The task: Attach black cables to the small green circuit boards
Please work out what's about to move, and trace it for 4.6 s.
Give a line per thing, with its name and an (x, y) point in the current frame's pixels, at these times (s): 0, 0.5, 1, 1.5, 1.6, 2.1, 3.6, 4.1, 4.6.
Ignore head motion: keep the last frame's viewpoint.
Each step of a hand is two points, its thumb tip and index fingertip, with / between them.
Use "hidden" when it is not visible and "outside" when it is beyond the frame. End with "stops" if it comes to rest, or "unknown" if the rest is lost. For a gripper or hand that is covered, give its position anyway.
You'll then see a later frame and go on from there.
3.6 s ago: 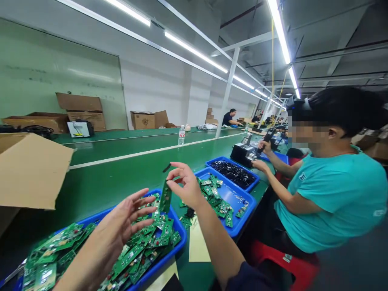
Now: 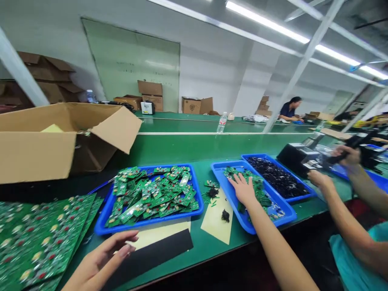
sheet of black strips on yellow backing: (155, 251) (155, 251) (164, 250) (157, 254) (156, 254) (162, 255) (156, 259) (157, 241) (146, 238)
long black strip: hidden hidden hidden hidden hidden hidden hidden (189, 169) (182, 153)
left hand: (128, 245)/(137, 238) outside/(128, 250) (122, 277)/(122, 255) (124, 268)/(123, 248) (125, 265)/(123, 247) (122, 253)/(123, 248) (111, 261)/(117, 250) (147, 244)/(148, 237) (130, 176)/(125, 175)
right hand: (238, 186)/(229, 180) (205, 206)/(199, 197) (138, 262)/(126, 252) (140, 264)/(132, 249) (139, 262)/(132, 246) (133, 252)/(130, 248) unknown

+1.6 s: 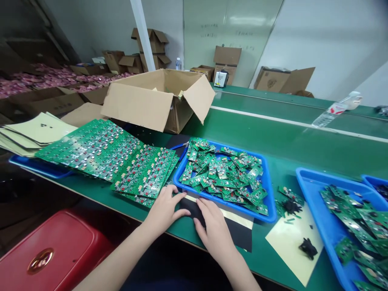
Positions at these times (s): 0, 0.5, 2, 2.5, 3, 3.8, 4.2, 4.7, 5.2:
sheet of black strips on yellow backing: (215, 222) (223, 229) (217, 228) (224, 216) (214, 207) stops
long black strip: hidden hidden hidden (352, 172) (322, 135) (285, 132) (262, 136) (286, 130) (296, 141)
small green circuit board: hidden hidden hidden hidden hidden (229, 127) (249, 137) (240, 140) (241, 149)
left hand: (188, 210)/(187, 196) (188, 202)/(188, 198) (180, 202)/(183, 196) (209, 209)/(209, 203) (199, 140)/(195, 137) (217, 124)/(216, 128) (248, 126)/(249, 115) (251, 123)/(258, 127) (250, 134)/(260, 135)
right hand: (199, 217)/(195, 201) (196, 207)/(192, 200) unknown

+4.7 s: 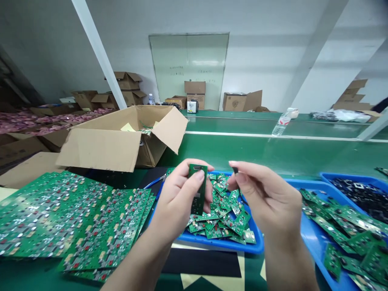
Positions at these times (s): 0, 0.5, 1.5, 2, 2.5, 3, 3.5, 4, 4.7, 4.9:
long black strip: (235, 171) (241, 186) (240, 195) (246, 187) (245, 168) (246, 186) (204, 178) (225, 229) (228, 226) (227, 215)
small green circuit board: (198, 188) (205, 192) (209, 193) (206, 184) (219, 182) (209, 172) (182, 154) (209, 173) (212, 181) (216, 175)
left hand: (205, 169)/(212, 172) (209, 176)/(220, 173) (215, 176)/(226, 180) (210, 169)/(208, 188) (219, 182)/(227, 195) (208, 178)/(220, 157) (181, 159)/(187, 141) (204, 177)/(215, 165) (216, 192)/(221, 174) (216, 185)/(222, 169)
right hand: (237, 179)/(229, 167) (223, 187)/(230, 148) (223, 184)/(219, 151) (230, 178)/(221, 177) (236, 174)/(277, 132) (230, 188)/(223, 183) (267, 189)/(258, 172) (211, 190)/(210, 200) (215, 184)/(219, 199) (220, 177)/(216, 179)

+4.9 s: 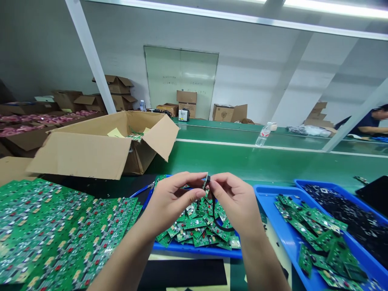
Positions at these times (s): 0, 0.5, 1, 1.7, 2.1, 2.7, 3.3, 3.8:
long black strip: (215, 218) (228, 208) (235, 200) (212, 192) (223, 230) (219, 241) (233, 248) (231, 237)
small green circuit board: (206, 182) (202, 192) (201, 190) (200, 185) (196, 184) (204, 189) (214, 199) (215, 193)
left hand: (205, 192)/(210, 177) (206, 188)/(212, 179) (199, 196)/(210, 184) (196, 187)/(205, 175) (192, 188)/(201, 178) (197, 193)/(207, 179) (205, 206)/(225, 189) (215, 205)/(221, 182)
right hand: (209, 184)/(205, 186) (221, 179)/(214, 180) (232, 183)/(232, 156) (214, 200)/(204, 198) (315, 190)/(303, 181) (209, 198)/(209, 214) (215, 209)/(223, 223) (218, 200)/(226, 216)

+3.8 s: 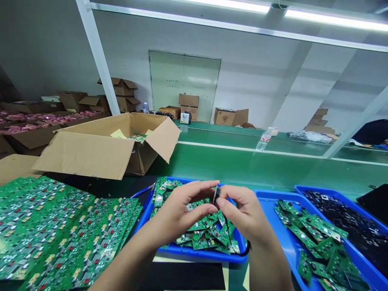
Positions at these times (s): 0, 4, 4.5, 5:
long black strip: (230, 238) (230, 166) (232, 162) (223, 160)
small green circuit board: (215, 195) (231, 187) (232, 186) (228, 190)
right hand: (218, 201)/(226, 217) (242, 183)/(239, 160) (245, 180)/(243, 156) (236, 177)/(236, 152)

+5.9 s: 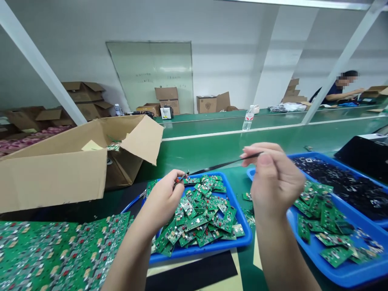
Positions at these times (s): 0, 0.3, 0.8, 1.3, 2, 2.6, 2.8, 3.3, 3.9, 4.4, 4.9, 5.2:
long black strip: (221, 165) (221, 167) (227, 181) (187, 233) (185, 214) (210, 202) (221, 192) (208, 191) (204, 190) (216, 184) stops
small green circuit board: (181, 179) (186, 186) (173, 173) (182, 198) (171, 191) (172, 191) (178, 193) (183, 188) (187, 197) (188, 196) (197, 201) (195, 201)
left hand: (183, 182)/(187, 185) (185, 190)/(189, 194) (180, 176)/(183, 179) (200, 189)/(193, 197) (189, 185)/(190, 190) (181, 182)/(182, 179) (183, 179)/(187, 191) (185, 183)/(184, 199) (188, 183)/(192, 197) (188, 180)/(187, 204) (195, 187)/(191, 212) (197, 193)/(194, 214)
right hand: (261, 155)/(247, 154) (254, 152)/(242, 149) (244, 158)/(236, 157) (210, 181)/(193, 179) (199, 180)/(191, 175) (212, 173)/(210, 172) (202, 183)/(192, 179) (199, 189)/(183, 171) (199, 187)/(179, 173) (205, 181)/(200, 154) (206, 182)/(201, 186) (206, 185)/(196, 184)

